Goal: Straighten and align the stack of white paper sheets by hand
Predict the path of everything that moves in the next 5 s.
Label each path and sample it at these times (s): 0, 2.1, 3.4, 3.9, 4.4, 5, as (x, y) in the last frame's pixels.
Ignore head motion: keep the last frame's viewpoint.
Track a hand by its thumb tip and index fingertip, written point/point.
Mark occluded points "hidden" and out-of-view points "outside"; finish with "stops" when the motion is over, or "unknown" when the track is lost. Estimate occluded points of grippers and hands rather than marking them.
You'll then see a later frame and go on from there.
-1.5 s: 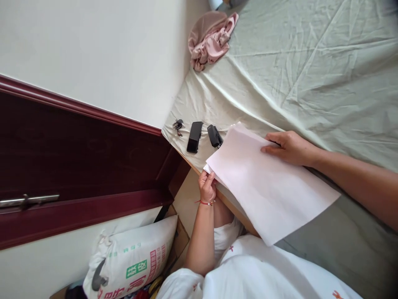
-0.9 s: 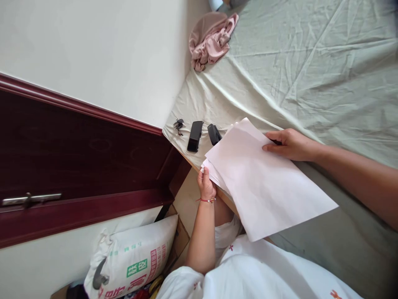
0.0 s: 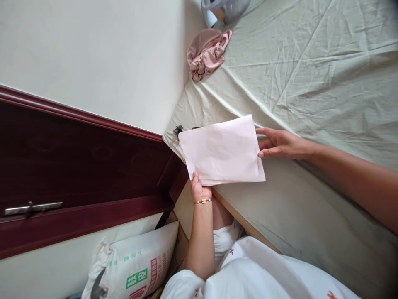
stack of white paper sheets: (223, 152) hidden (257, 173) (264, 180) (262, 173) (264, 169)
right hand: (259, 158)/(245, 140) (261, 144)/(256, 121) (257, 144)/(259, 148) (261, 145)/(273, 148) stops

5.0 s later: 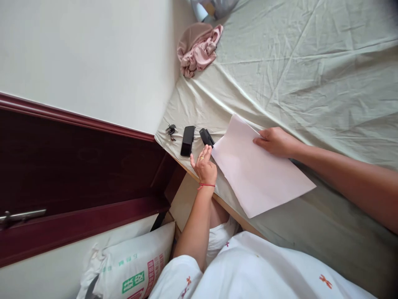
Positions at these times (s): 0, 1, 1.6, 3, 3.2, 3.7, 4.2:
stack of white paper sheets: (258, 167) (250, 163) (253, 166) (253, 170) (254, 170) (254, 171) (251, 167)
left hand: (209, 163)/(215, 147) (213, 168)/(219, 172) (214, 166)/(217, 166) (216, 166)/(214, 162) (209, 166)/(213, 162) (214, 166)/(214, 163) (220, 166)/(214, 160)
right hand: (255, 141)/(265, 146) (251, 140)/(250, 144) (253, 143)/(249, 141) (256, 143)/(252, 140) (257, 143)/(251, 139) stops

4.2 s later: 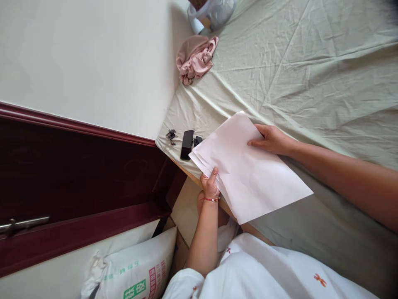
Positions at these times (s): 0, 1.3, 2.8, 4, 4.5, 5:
stack of white paper sheets: (248, 167) (211, 153) (222, 148) (219, 152) (221, 165) (222, 148)
left hand: (217, 167)/(213, 162) (193, 164)/(195, 160) (196, 167)/(190, 163) unknown
right hand: (248, 145)/(245, 139) (246, 152)/(241, 128) (252, 149)/(247, 145) (252, 157)/(247, 152) (251, 155)/(248, 152) (247, 148)/(250, 148)

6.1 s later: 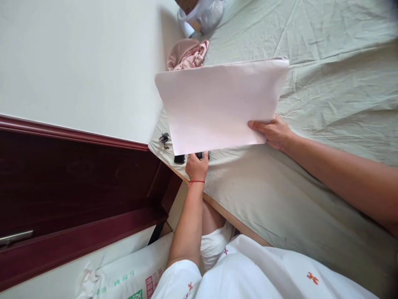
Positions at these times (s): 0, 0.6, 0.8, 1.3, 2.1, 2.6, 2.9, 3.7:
stack of white paper sheets: (222, 106) (223, 109) (216, 125) (213, 149) (246, 179) (234, 167) (235, 165) (250, 174)
right hand: (248, 124)/(249, 118) (246, 125)/(247, 120) (244, 134)/(244, 128) (243, 140)/(238, 132) (242, 159)/(236, 148) (239, 148)/(253, 148) (239, 146)/(255, 144) (243, 144)/(254, 147)

